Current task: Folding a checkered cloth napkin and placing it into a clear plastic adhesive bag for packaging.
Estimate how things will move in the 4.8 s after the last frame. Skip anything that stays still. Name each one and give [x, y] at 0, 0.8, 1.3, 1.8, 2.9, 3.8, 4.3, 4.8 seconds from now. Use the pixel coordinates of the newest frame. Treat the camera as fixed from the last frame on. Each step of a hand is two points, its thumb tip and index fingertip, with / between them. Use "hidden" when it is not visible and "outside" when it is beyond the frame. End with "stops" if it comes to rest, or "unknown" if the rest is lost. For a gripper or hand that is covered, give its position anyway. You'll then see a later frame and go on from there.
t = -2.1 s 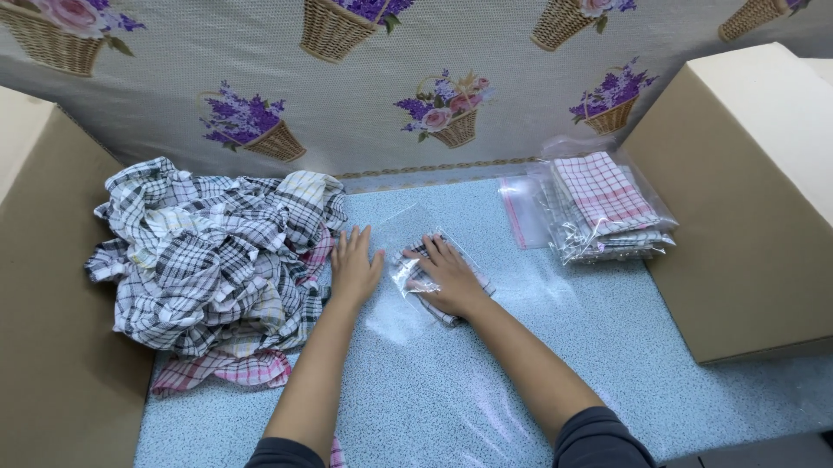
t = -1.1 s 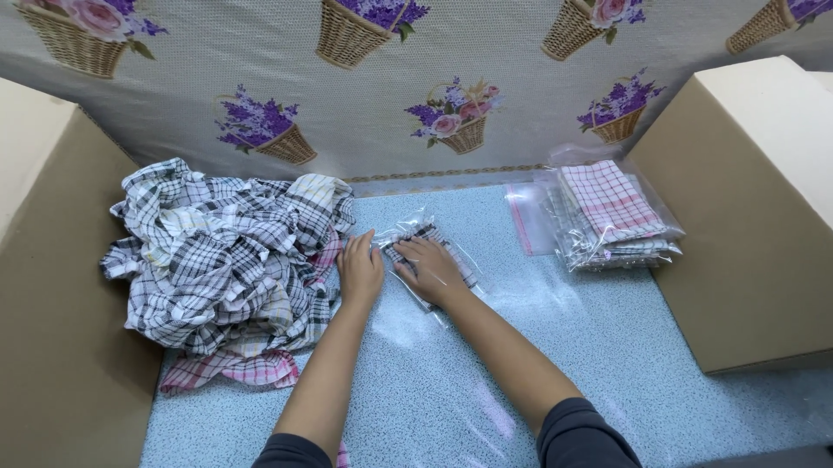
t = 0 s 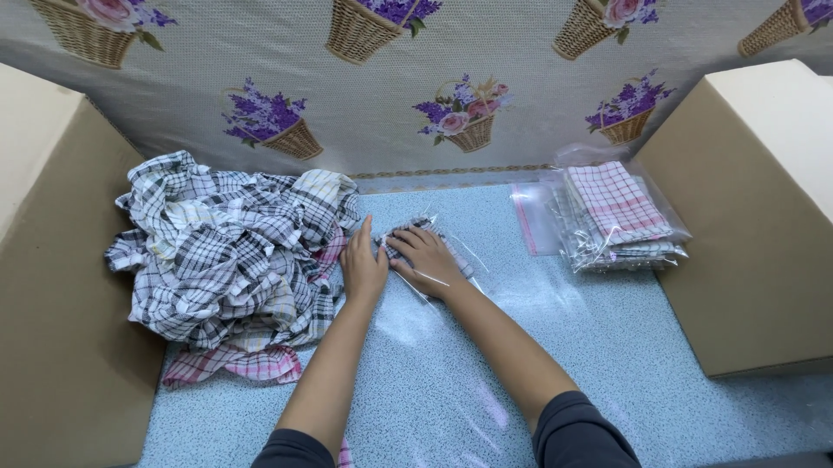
folded black-and-white checkered napkin: [423, 257] [421, 255] [420, 254] [423, 253] [435, 258] [438, 273] stops
clear plastic adhesive bag: [431, 263] [429, 260] [427, 259] [427, 257] [441, 261] [445, 275] stops
left hand: [380, 250]/[371, 219] [384, 251]/[387, 226] [385, 251]/[389, 230] [392, 249]/[397, 236] [418, 251]/[400, 229] [405, 254]/[414, 236] [406, 255]/[417, 237] [436, 269]/[427, 243]
right hand: [388, 261]/[387, 242] [390, 258]/[392, 229] [395, 253]/[404, 227] [402, 255]/[403, 239] [446, 279]/[447, 258] [420, 280]/[420, 248] [431, 285]/[427, 261] [456, 287]/[459, 254]

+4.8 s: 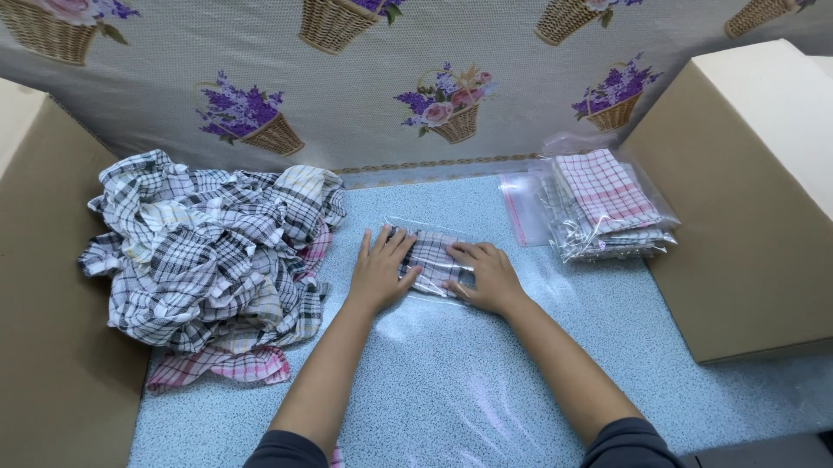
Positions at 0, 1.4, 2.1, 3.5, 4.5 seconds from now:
folded black-and-white checkered napkin: [427, 263] [425, 254] [422, 247] [419, 240] [415, 242]
clear plastic adhesive bag: [432, 264] [433, 255] [431, 248] [426, 241] [423, 242]
left hand: [423, 265]/[414, 239] [412, 257]/[400, 236] [402, 245]/[394, 232] [409, 251]/[391, 227] [400, 252]/[391, 232]
right hand: [443, 283]/[447, 248] [465, 260]/[469, 241] [476, 249]/[474, 240] [487, 227]/[482, 226] [450, 261]/[463, 256]

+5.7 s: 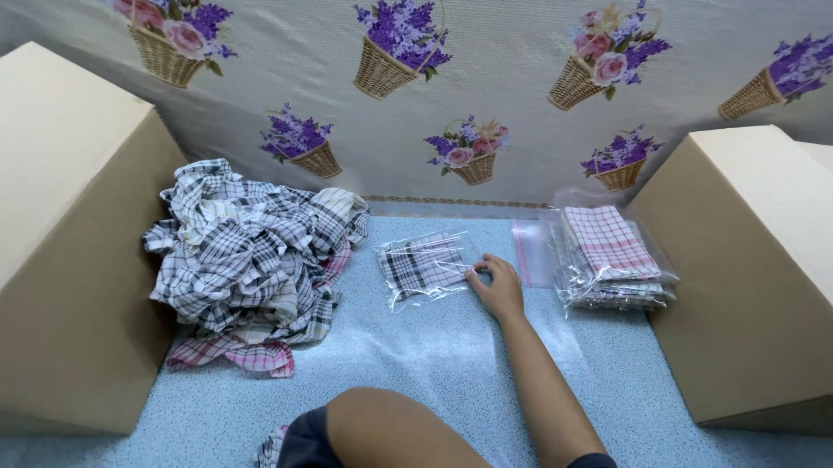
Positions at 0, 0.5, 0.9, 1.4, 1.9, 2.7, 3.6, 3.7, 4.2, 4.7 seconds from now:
folded black-and-white checkered napkin: [423, 265] [422, 266] [422, 266] [429, 268] [428, 282] [433, 206] [426, 255] [429, 258] [430, 275] [436, 280]
clear plastic adhesive bag: [428, 266] [428, 267] [427, 267] [433, 269] [433, 280] [442, 203] [434, 256] [435, 260] [438, 282] [446, 291]
right hand: [467, 273]/[474, 272] [469, 273]/[473, 271] [468, 272]/[471, 270] [471, 275]/[472, 274] [472, 277]/[474, 276] [509, 262]/[507, 257] [475, 272]/[477, 272] [470, 275]/[471, 275] [434, 314]/[431, 286] [432, 305]/[430, 279]

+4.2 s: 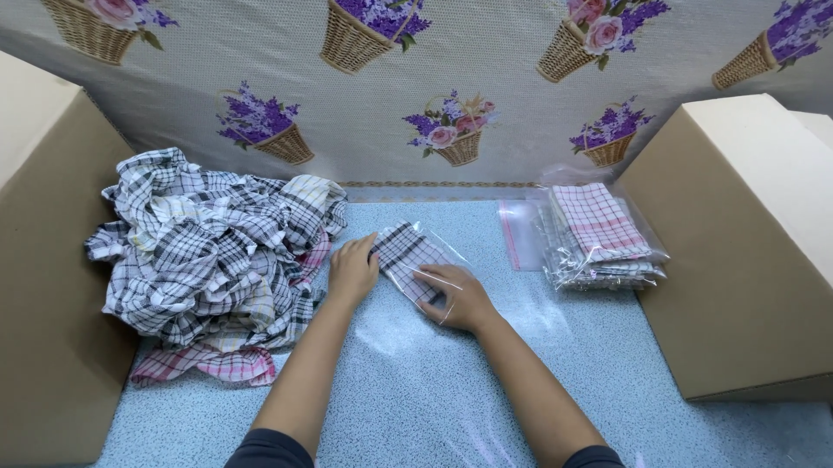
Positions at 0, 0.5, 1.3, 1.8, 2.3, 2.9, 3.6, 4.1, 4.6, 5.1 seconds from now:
folded black-and-white checkered napkin: [413, 263] [419, 267] [421, 277] [424, 280] [426, 280] [411, 269] stops
clear plastic adhesive bag: [422, 269] [431, 278] [433, 288] [437, 289] [438, 289] [422, 272] stops
left hand: [374, 255]/[376, 236] [384, 264]/[388, 242] [378, 259]/[393, 246] [379, 260]/[395, 247] [393, 266]/[402, 256] [369, 264]/[383, 250] [398, 266]/[394, 244] [401, 267]/[388, 243] [416, 281]/[409, 251] [419, 280]/[408, 251]
right hand: [419, 304]/[414, 274] [417, 295]/[413, 266] [412, 295]/[405, 275] [408, 299]/[402, 275] [405, 298]/[401, 276] [432, 280]/[438, 263] [427, 292]/[443, 255] [494, 252]/[488, 238] [411, 287]/[415, 256] [411, 291]/[416, 262]

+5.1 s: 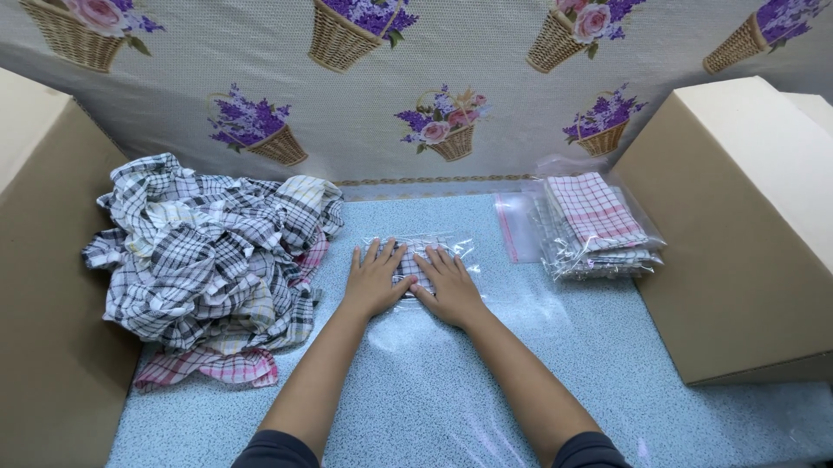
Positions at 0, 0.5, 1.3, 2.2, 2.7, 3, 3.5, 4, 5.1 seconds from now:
folded black-and-white checkered napkin: [411, 266] [411, 267] [412, 268] [416, 270] [416, 269] [422, 269] [459, 240] [586, 205] [595, 210]
clear plastic adhesive bag: [420, 266] [420, 267] [421, 268] [418, 264] [418, 262] [421, 261] [458, 231] [584, 197] [594, 205]
left hand: [416, 276]/[405, 247] [416, 273]/[405, 247] [416, 271]/[404, 247] [395, 276]/[388, 269] [396, 281]/[388, 272] [403, 284]/[393, 275] [407, 276]/[396, 251] stops
right hand: [409, 287]/[413, 258] [408, 286]/[413, 257] [408, 286]/[412, 257] [440, 262]/[447, 249] [447, 259]/[454, 248] [453, 258]/[455, 247] [493, 226]/[488, 219] [622, 184]/[619, 181] [550, 192]/[567, 182]

